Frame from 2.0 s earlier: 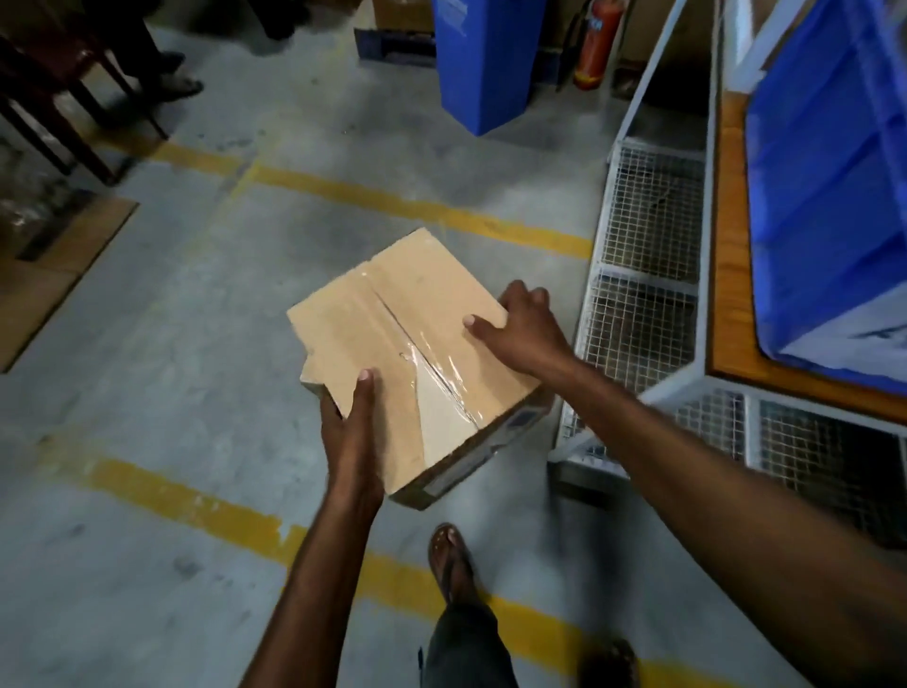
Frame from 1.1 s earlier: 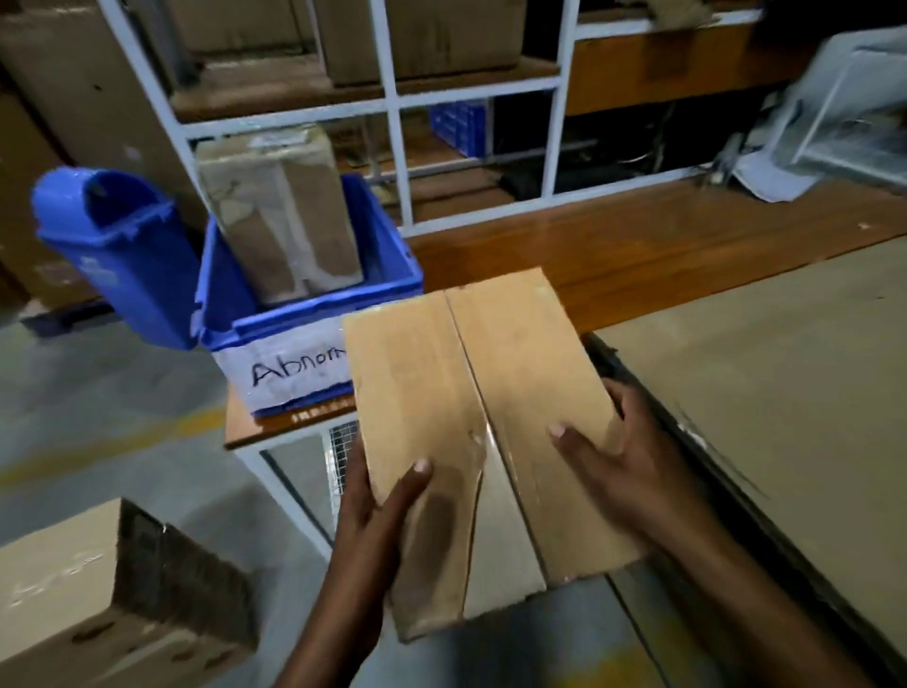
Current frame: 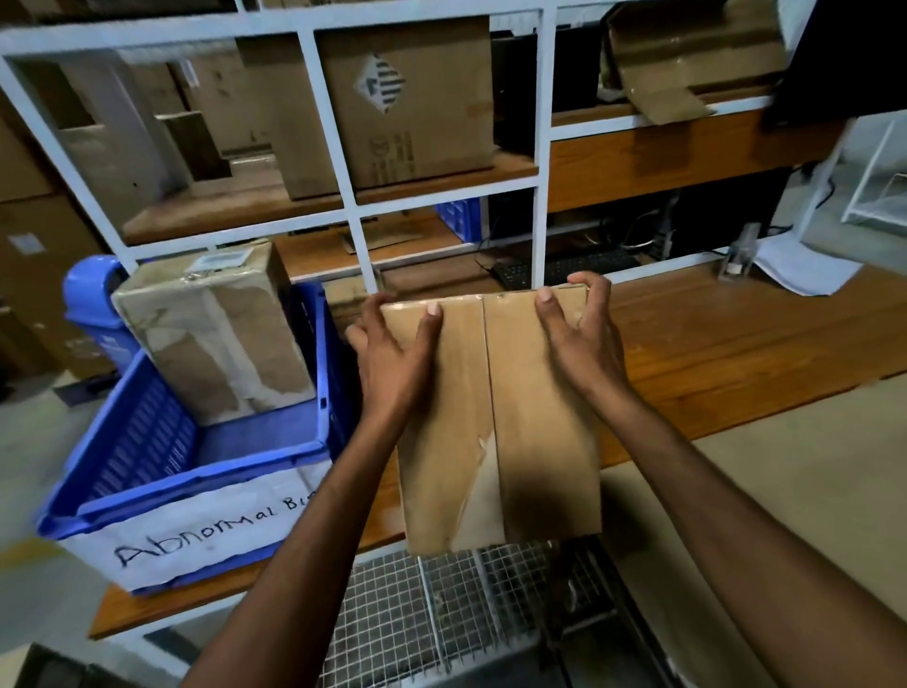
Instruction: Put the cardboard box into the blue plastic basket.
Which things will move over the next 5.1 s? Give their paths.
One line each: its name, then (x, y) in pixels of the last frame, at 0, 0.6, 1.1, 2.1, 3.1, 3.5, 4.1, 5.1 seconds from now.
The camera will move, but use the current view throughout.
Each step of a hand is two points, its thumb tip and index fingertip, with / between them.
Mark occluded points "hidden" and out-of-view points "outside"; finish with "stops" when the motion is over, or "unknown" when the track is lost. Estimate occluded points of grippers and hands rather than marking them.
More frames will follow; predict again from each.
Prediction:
small cardboard box with barcode labels: (493, 418) (485, 397) (484, 388) (481, 374) (477, 376) (489, 379) (496, 341) (510, 328)
left hand: (435, 308)/(393, 289) (461, 320)/(380, 287) (458, 347)/(382, 306) (475, 407)/(398, 344) (428, 418)/(404, 386) (431, 352)/(402, 334) (475, 329)/(410, 300) (452, 338)/(415, 286)
right hand: (542, 294)/(568, 277) (500, 326)/(560, 264) (504, 347)/(563, 286) (504, 409)/(574, 337) (536, 397)/(566, 376) (556, 337)/(563, 333) (523, 341)/(583, 278) (575, 326)/(604, 268)

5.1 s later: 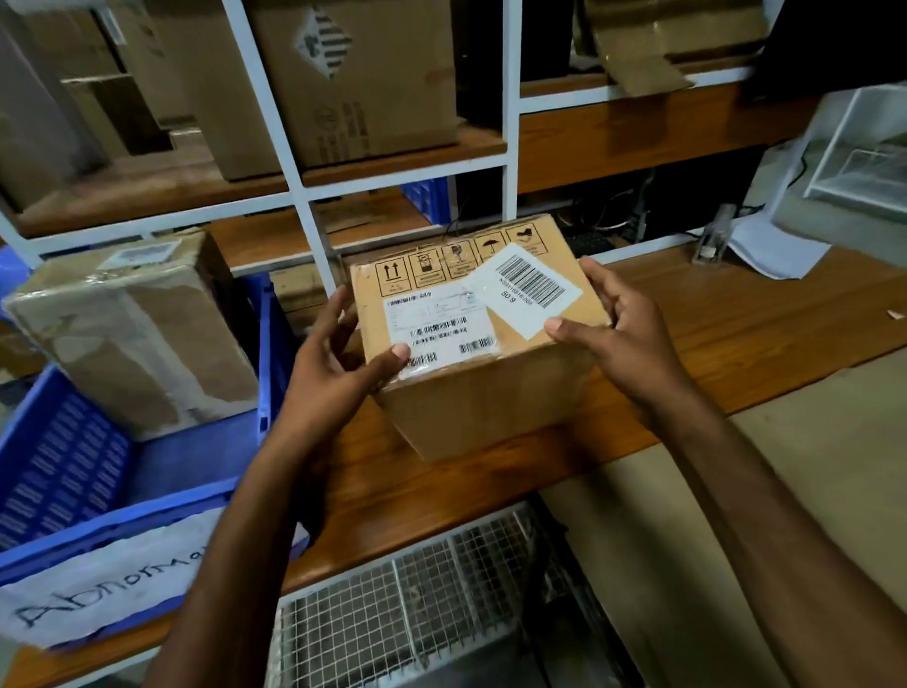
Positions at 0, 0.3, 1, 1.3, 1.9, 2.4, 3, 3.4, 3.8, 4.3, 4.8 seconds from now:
small cardboard box with barcode labels: (473, 338) (492, 355) (488, 356) (480, 386) (474, 379) (470, 375) (469, 367) (469, 366) (470, 364) (470, 357) (468, 354)
left hand: (406, 352)/(362, 291) (407, 331)/(383, 292) (444, 326)/(381, 289) (416, 260)/(380, 267) (443, 287)/(363, 264) (366, 288)/(358, 270) (451, 330)/(371, 291) (429, 339)/(369, 308) (379, 339)/(378, 328) (447, 362)/(381, 340) (420, 366)/(378, 342)
right hand: (546, 334)/(579, 266) (591, 308)/(594, 270) (542, 304)/(587, 265) (532, 256)/(562, 250) (497, 280)/(549, 256) (549, 279)/(535, 287) (481, 320)/(549, 282) (494, 337)/(553, 292) (552, 311)/(541, 323) (491, 356)/(550, 326) (508, 369)/(541, 339)

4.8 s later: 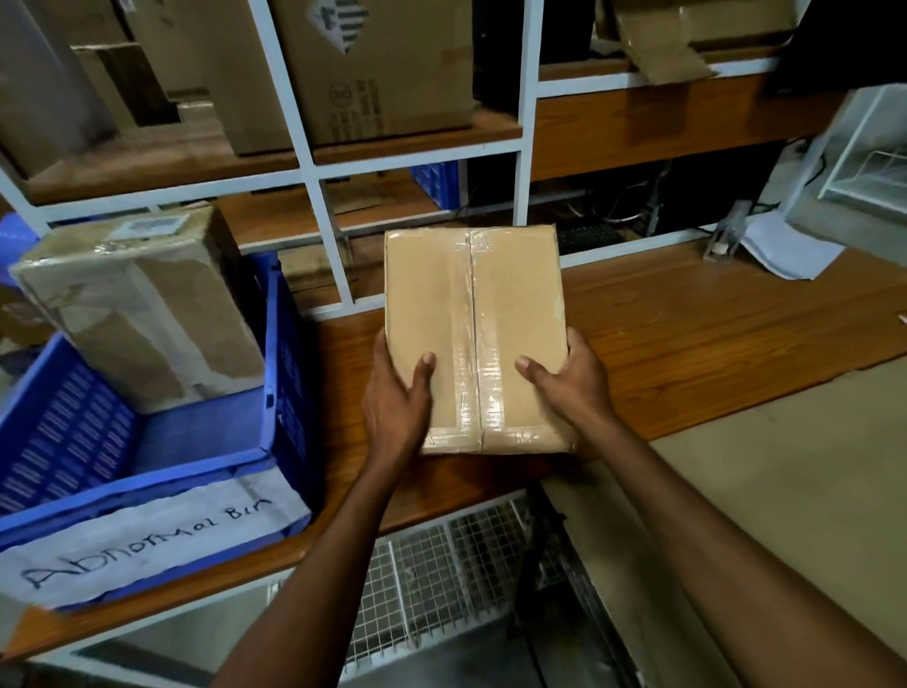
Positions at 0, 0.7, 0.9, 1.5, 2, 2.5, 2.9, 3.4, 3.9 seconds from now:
small cardboard box with barcode labels: (476, 340) (475, 337) (476, 334) (474, 336) (478, 364) (479, 363) (487, 370) (488, 334) (492, 331)
left hand: (427, 349)/(386, 324) (424, 376)/(392, 351) (454, 389)/(400, 346) (451, 412)/(382, 342) (409, 378)/(396, 361) (409, 373)/(402, 370) (418, 312)/(396, 320) (457, 293)/(384, 277) (410, 281)/(381, 266)
right hand: (515, 356)/(550, 328) (539, 360)/(546, 364) (508, 378)/(552, 358) (510, 416)/(559, 339) (555, 354)/(550, 374) (526, 374)/(550, 355) (559, 302)/(561, 311) (524, 284)/(582, 259) (541, 295)/(589, 257)

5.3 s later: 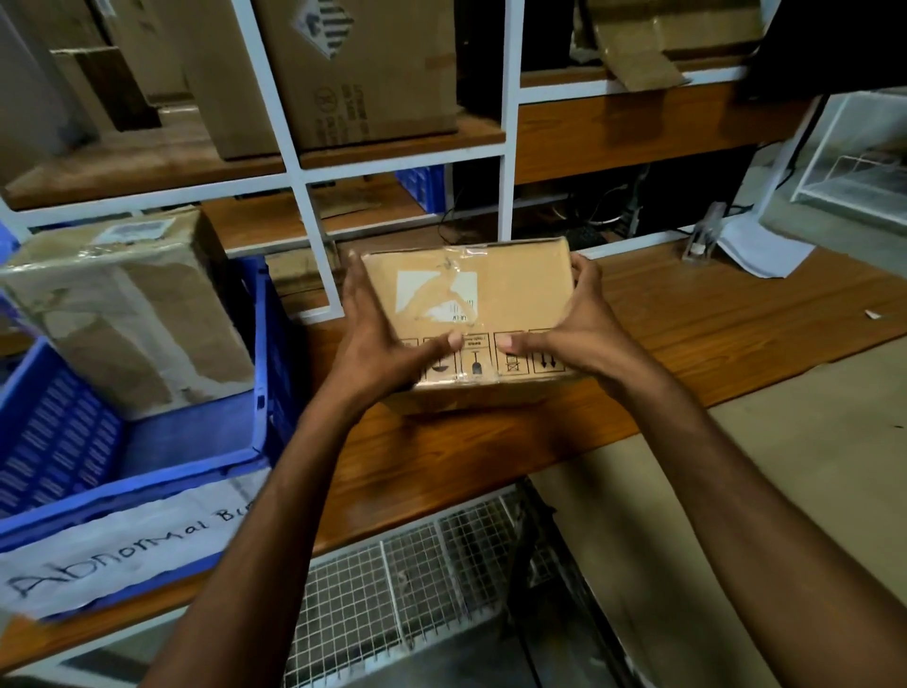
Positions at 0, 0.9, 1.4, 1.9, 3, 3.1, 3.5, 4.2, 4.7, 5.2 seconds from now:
small cardboard box with barcode labels: (473, 323) (483, 318) (484, 322) (475, 320) (464, 381) (464, 380) (465, 381) (464, 375) stops
left hand: (465, 338)/(368, 252) (422, 306)/(398, 263) (396, 241)/(385, 268) (389, 275)/(388, 282) (436, 277)/(363, 270) (413, 277)/(363, 271) (355, 275)/(363, 278) (454, 314)/(358, 263) (382, 302)/(354, 268) (407, 322)/(357, 290)
right hand: (501, 342)/(569, 256) (549, 320)/(584, 252) (556, 234)/(579, 262) (543, 274)/(551, 270) (492, 281)/(544, 271) (507, 280)/(543, 277) (540, 273)/(538, 282) (471, 312)/(544, 274) (529, 294)/(532, 291) (514, 310)/(522, 307)

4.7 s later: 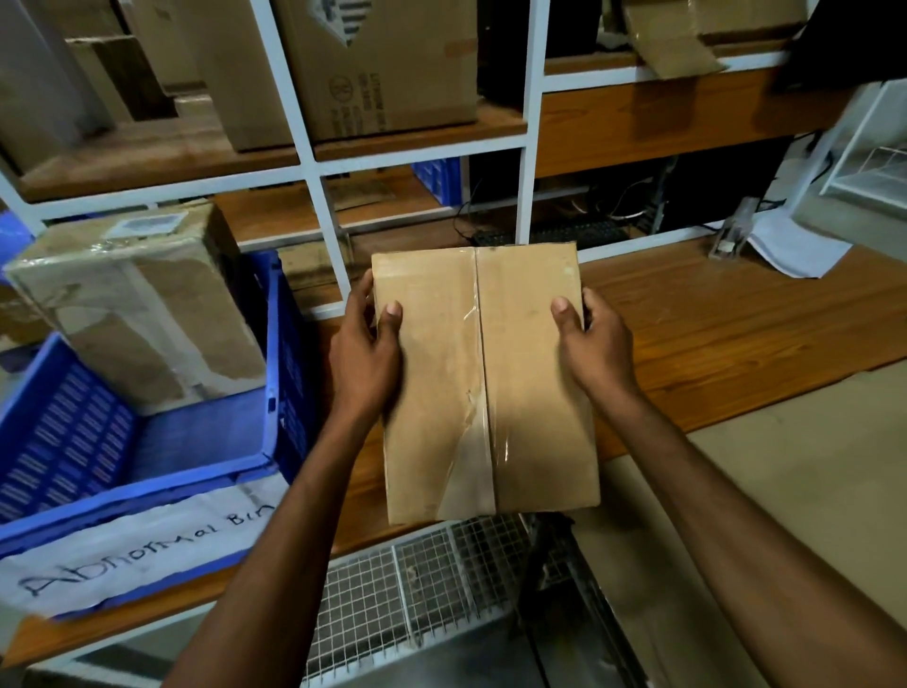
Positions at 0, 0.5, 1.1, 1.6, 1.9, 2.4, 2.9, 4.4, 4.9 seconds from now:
small cardboard box with barcode labels: (485, 380) (482, 379) (483, 379) (483, 378) (484, 377) (480, 366) (471, 389) (466, 341) (466, 343)
left hand: (398, 304)/(369, 268) (424, 326)/(372, 290) (467, 356)/(375, 288) (391, 330)/(371, 304) (377, 326)/(369, 305) (412, 336)/(378, 308) (460, 363)/(376, 329) (413, 346)/(372, 319) (467, 386)/(374, 326)
right hand: (553, 297)/(556, 294) (536, 313)/(545, 310) (494, 361)/(571, 289) (552, 324)/(565, 311) (566, 304)/(558, 316) (532, 329)/(547, 320) (484, 349)/(539, 337) (490, 345)/(545, 319) (481, 397)/(559, 317)

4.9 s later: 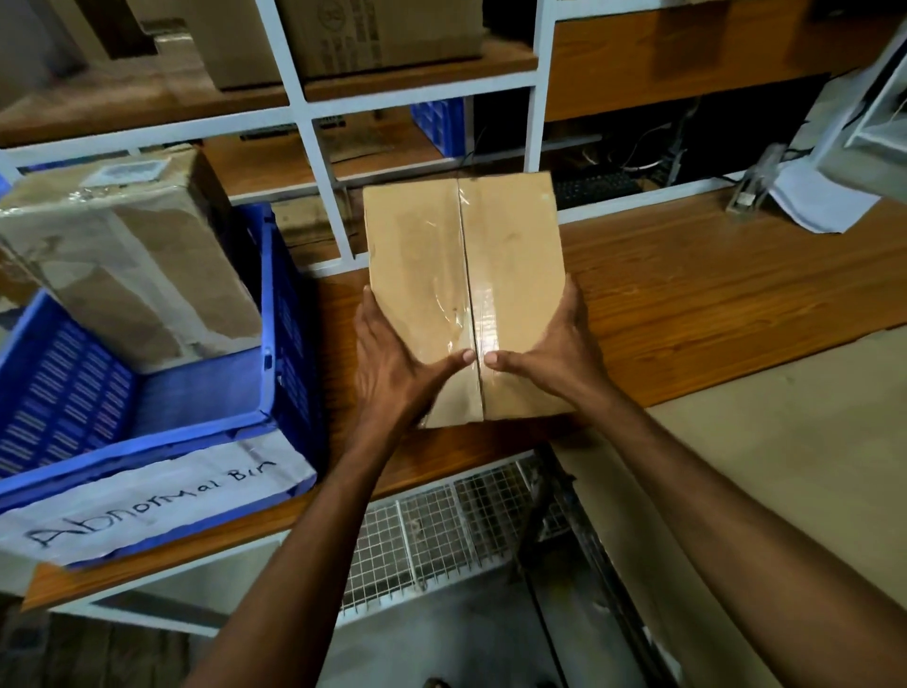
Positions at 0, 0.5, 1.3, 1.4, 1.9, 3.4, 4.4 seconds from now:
small cardboard box with barcode labels: (469, 299) (476, 315) (482, 341) (483, 343) (485, 344) (493, 285) (507, 272)
left hand: (470, 345)/(373, 282) (390, 324)/(374, 304) (478, 351)/(401, 299) (473, 357)/(396, 300) (392, 347)/(388, 331) (454, 285)/(370, 205) (453, 315)/(375, 216)
right hand: (485, 356)/(567, 272) (553, 309)/(561, 297) (497, 351)/(562, 311) (499, 357)/(564, 305) (569, 331)/(567, 334) (526, 281)/(592, 197) (585, 316)/(627, 213)

